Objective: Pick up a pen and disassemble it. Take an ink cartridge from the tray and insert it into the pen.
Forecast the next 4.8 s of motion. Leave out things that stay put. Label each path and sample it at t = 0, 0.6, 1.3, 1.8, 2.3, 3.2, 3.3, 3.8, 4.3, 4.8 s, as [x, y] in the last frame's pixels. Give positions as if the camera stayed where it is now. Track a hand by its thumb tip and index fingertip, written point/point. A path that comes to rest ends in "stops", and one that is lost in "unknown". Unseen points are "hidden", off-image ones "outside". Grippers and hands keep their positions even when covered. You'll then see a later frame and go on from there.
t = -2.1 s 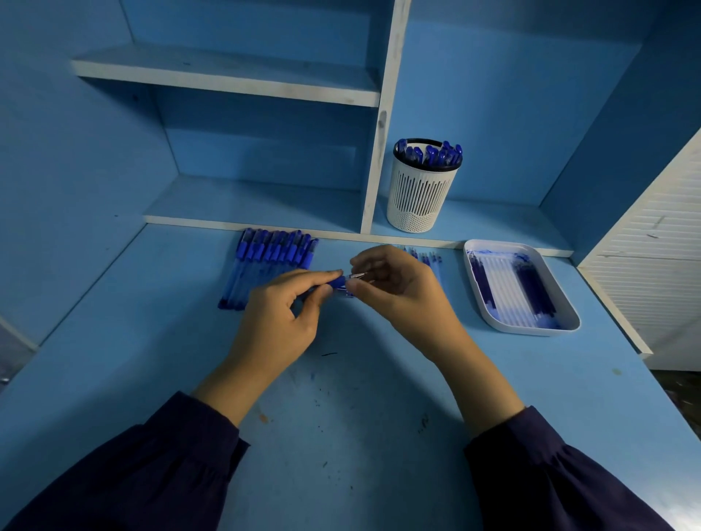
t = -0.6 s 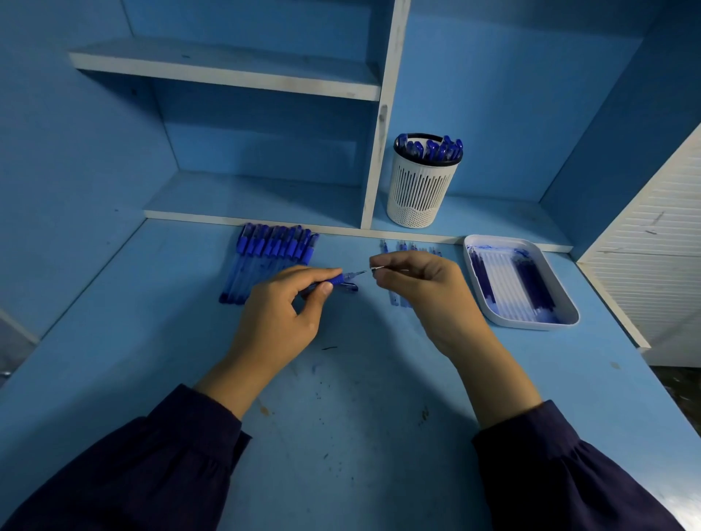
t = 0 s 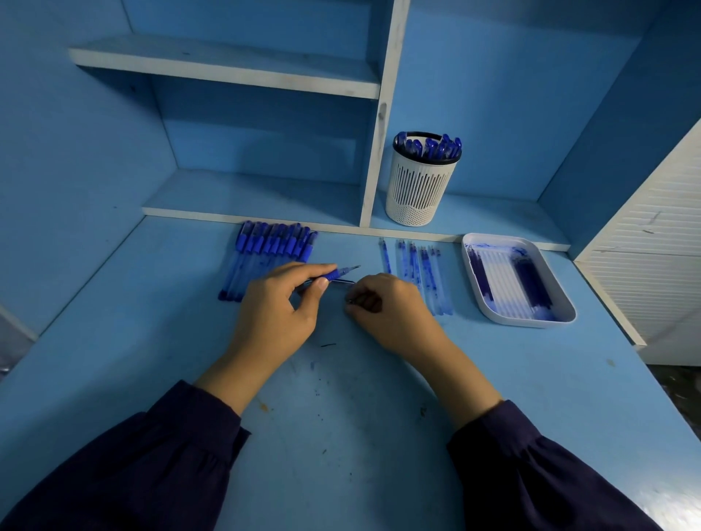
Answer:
blue pen barrel: [329, 276] [329, 278] [336, 279] [348, 256] [360, 252] [424, 274] [424, 277] [422, 280] [422, 280] [417, 272]
nearly empty clear ink cartridge: [350, 268] [355, 271] [415, 235] [389, 266] [389, 267] [387, 250] stops
full blue ink cartridge: hidden hidden hidden hidden hidden [487, 277] [489, 279] [496, 278] [500, 266] [473, 247]
left hand: [321, 280]/[331, 265] [323, 281]/[334, 266] [332, 285]/[340, 265] [344, 260]/[349, 240] [355, 255]/[361, 237] [416, 275]/[428, 259] [416, 278]/[427, 263] [415, 282]/[425, 265] [414, 282]/[426, 264] [409, 274]/[419, 257]
right hand: [350, 308]/[348, 299] [377, 267]/[373, 265] [438, 227]/[440, 214] [407, 243]/[398, 232] [399, 246]/[392, 240] [496, 285]/[489, 278] [502, 282]/[492, 277] [499, 287]/[491, 285] [509, 283]/[494, 273] [467, 244]/[477, 240]

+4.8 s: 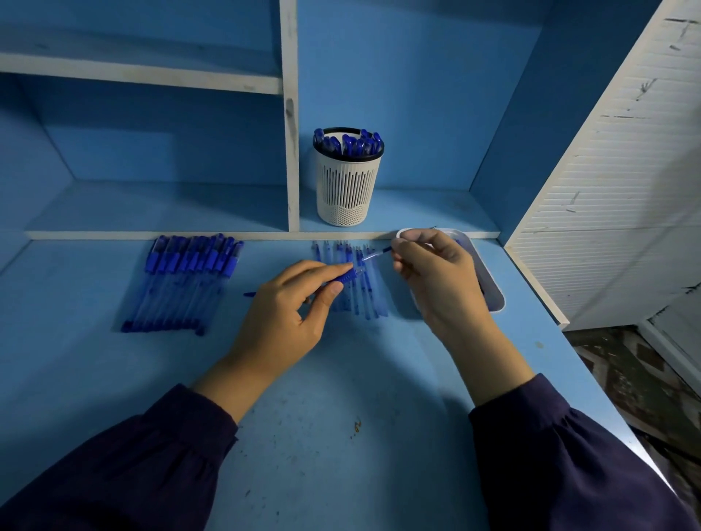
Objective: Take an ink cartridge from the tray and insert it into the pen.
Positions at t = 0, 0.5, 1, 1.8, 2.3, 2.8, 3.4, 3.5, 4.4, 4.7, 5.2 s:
blue pen barrel: [343, 278] [338, 274] [333, 270] [301, 285] [259, 286] [237, 282] [252, 291] [255, 295] stops
silver pen tip cone: [275, 319] [275, 319] [275, 319] [275, 319] [275, 319] [281, 283] [273, 284] [283, 287] [281, 291] [285, 288] [280, 292]
full blue ink cartridge: [399, 245] [401, 246] [402, 236] [329, 268] [280, 273] [259, 270] [269, 286] hidden hidden hidden hidden
left hand: [335, 281]/[345, 261] [331, 276]/[342, 257] [326, 275]/[333, 253] [295, 289]/[303, 267] [249, 293]/[256, 270] [228, 286]/[238, 264] [242, 294]/[253, 274] [245, 296]/[257, 278] stops
right hand: [393, 243]/[402, 239] [394, 245]/[403, 240] [392, 238]/[403, 236] [340, 270]/[343, 259] [311, 291]/[302, 281] [287, 288]/[281, 282] [290, 288]/[282, 280] [290, 292]/[282, 284] [286, 294]/[286, 293] stops

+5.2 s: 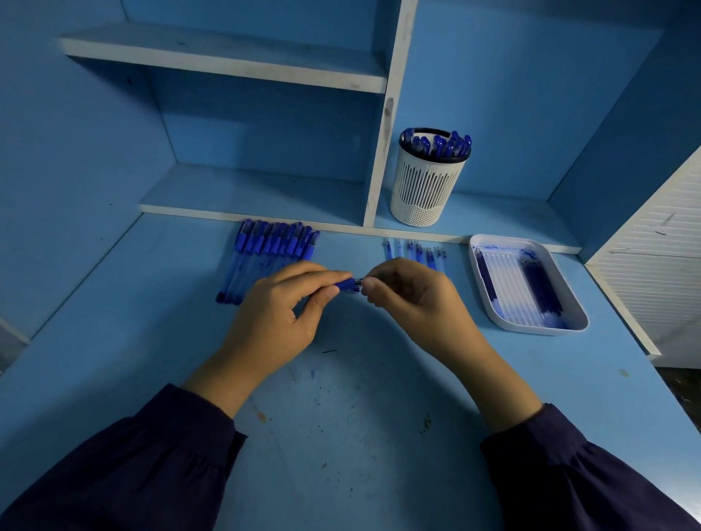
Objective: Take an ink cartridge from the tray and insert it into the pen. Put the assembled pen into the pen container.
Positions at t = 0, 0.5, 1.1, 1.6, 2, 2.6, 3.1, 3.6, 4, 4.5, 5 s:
blue pen barrel: [342, 285] [341, 285] [334, 275] [316, 266] [329, 276] [340, 286] [341, 292] [348, 276] [406, 268] [566, 91] [464, 141]
blue pen cap: [347, 287] [347, 287] [347, 287] [352, 283] [383, 273] [359, 284] [360, 291] [369, 274] [442, 257] [630, 66] [473, 125]
silver pen tip cone: [363, 282] [367, 281] [356, 269] [337, 258] [352, 272] hidden hidden hidden hidden hidden hidden
left hand: [333, 285]/[344, 267] [333, 286]/[343, 268] [324, 275]/[333, 260] [307, 267]/[316, 251] [321, 278]/[331, 262] [332, 288]/[342, 270] [313, 292]/[340, 277] [334, 278]/[345, 262] [368, 281]/[374, 258] [370, 261]/[367, 242] [373, 260]/[367, 246]
right hand: [364, 286]/[365, 283] [366, 291]/[364, 280] [357, 285]/[359, 271] [352, 286]/[343, 280] [394, 268]/[378, 265] [373, 280]/[370, 276] [370, 290]/[366, 283] [373, 273]/[369, 261] [444, 261]/[456, 242] [632, 75]/[649, 55] [485, 112]/[478, 114]

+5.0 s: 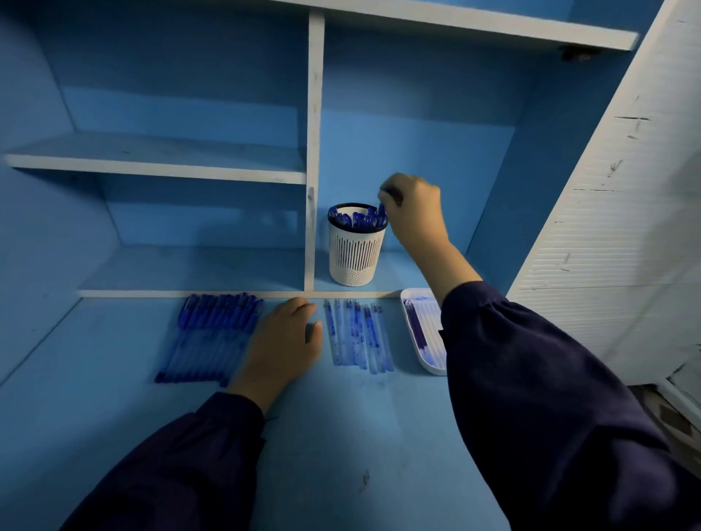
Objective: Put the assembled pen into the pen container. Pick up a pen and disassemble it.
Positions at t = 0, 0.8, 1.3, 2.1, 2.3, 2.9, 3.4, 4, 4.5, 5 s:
blue pen barrel: [251, 324] [249, 324] [249, 324] [280, 334] [284, 329] [260, 327] [295, 359] [296, 356] [276, 344] [277, 348]
blue pen cap: [257, 308] [257, 308] [256, 308] [274, 316] [273, 306] [256, 299] [306, 342] [309, 333] [311, 327] [286, 372]
silver pen tip cone: hidden hidden hidden hidden hidden hidden hidden hidden [286, 326] [295, 339]
left hand: [312, 322]/[309, 309] [242, 326]/[247, 311] [209, 340]/[212, 314] [209, 341]/[214, 311] [229, 331]/[235, 304] [259, 330]/[255, 295] [296, 363]/[302, 332] [294, 362]/[302, 330] [276, 352]/[282, 318] [271, 359]/[275, 330]
right hand: [391, 192]/[387, 194] [305, 318]/[303, 302] [243, 346]/[242, 334] [287, 349]/[277, 339] [289, 335]/[286, 321] [293, 348]/[285, 334] [313, 330]/[313, 322] [319, 323]/[312, 315] [322, 327]/[317, 318] [311, 335]/[303, 341]

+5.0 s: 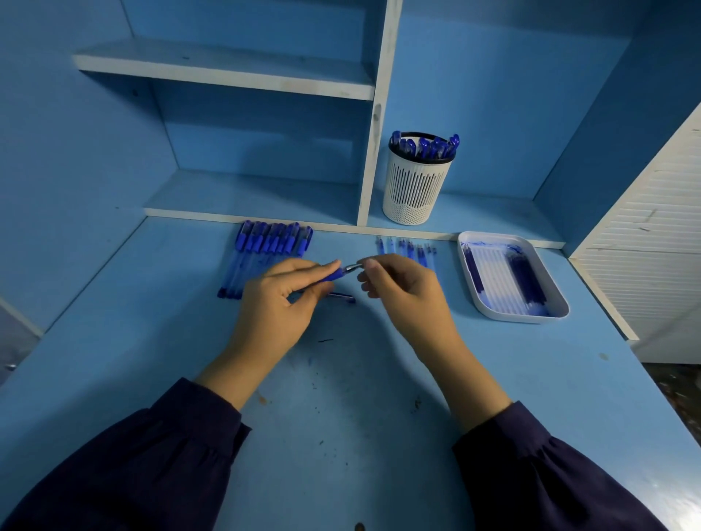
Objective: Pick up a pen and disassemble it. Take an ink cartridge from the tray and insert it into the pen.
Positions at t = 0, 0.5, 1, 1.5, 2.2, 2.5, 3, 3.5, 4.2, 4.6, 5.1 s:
blue pen barrel: [334, 275] [338, 281] [339, 283] [339, 284] [334, 279] [335, 282] [347, 289] [342, 278] [338, 257] [345, 251] [369, 260]
silver pen tip cone: [354, 266] [358, 273] [362, 277] [361, 278] [357, 308] stops
nearly empty clear ink cartridge: hidden hidden hidden hidden [352, 273] [354, 276] [361, 284] [374, 261] [376, 251] [377, 257] [389, 252]
left hand: [328, 285]/[334, 256] [328, 286]/[337, 262] [330, 287]/[337, 265] [331, 288]/[339, 266] [327, 284]/[330, 262] [329, 285]/[333, 265] [340, 293]/[347, 272] [336, 285]/[340, 265] [334, 262]/[337, 243] [340, 255]/[344, 237] [360, 261]/[369, 245]
right hand: [369, 264]/[359, 270] [359, 278]/[357, 269] [364, 283]/[360, 275] [363, 280]/[359, 276] [359, 314]/[357, 310] [366, 294]/[367, 282] [369, 286]/[363, 281] [399, 254]/[396, 238] [383, 243]/[372, 232] [374, 247]/[376, 235] [443, 230]/[437, 222]

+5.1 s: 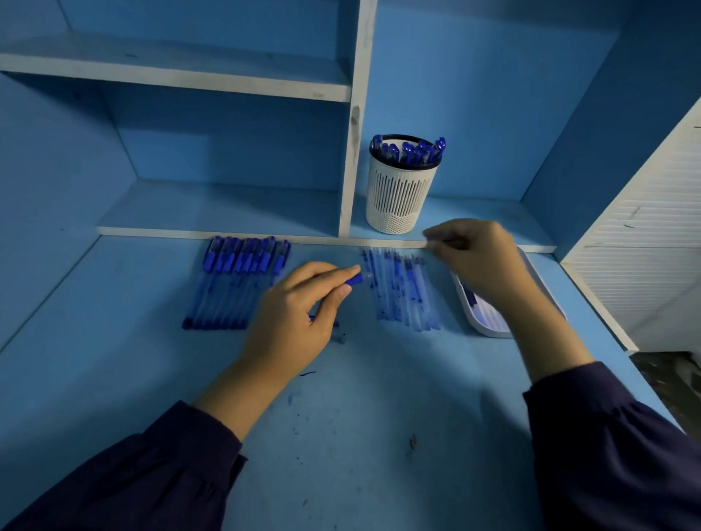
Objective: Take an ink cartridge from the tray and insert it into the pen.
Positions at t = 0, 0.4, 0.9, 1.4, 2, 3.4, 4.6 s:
blue pen barrel: [353, 280] [368, 276] [373, 284] [371, 281] [373, 284] [350, 298] [341, 298]
silver pen tip cone: [340, 338] [340, 338] [340, 338] [340, 338] [340, 338] [340, 338] [369, 292]
full blue ink cartridge: hidden [469, 283] [472, 283] [471, 246] [431, 259] [370, 293] [359, 294]
left hand: [343, 282]/[353, 263] [358, 278]/[367, 259] [365, 289]/[372, 269] [362, 285]/[368, 265] [365, 288]/[371, 267] [340, 304]/[349, 283] [328, 300]/[339, 280]
right hand: [432, 242]/[425, 233] [474, 290]/[468, 281] [481, 288]/[473, 284] [467, 250]/[468, 237] [432, 257]/[442, 252] [378, 293]/[374, 285] [378, 299]/[374, 290]

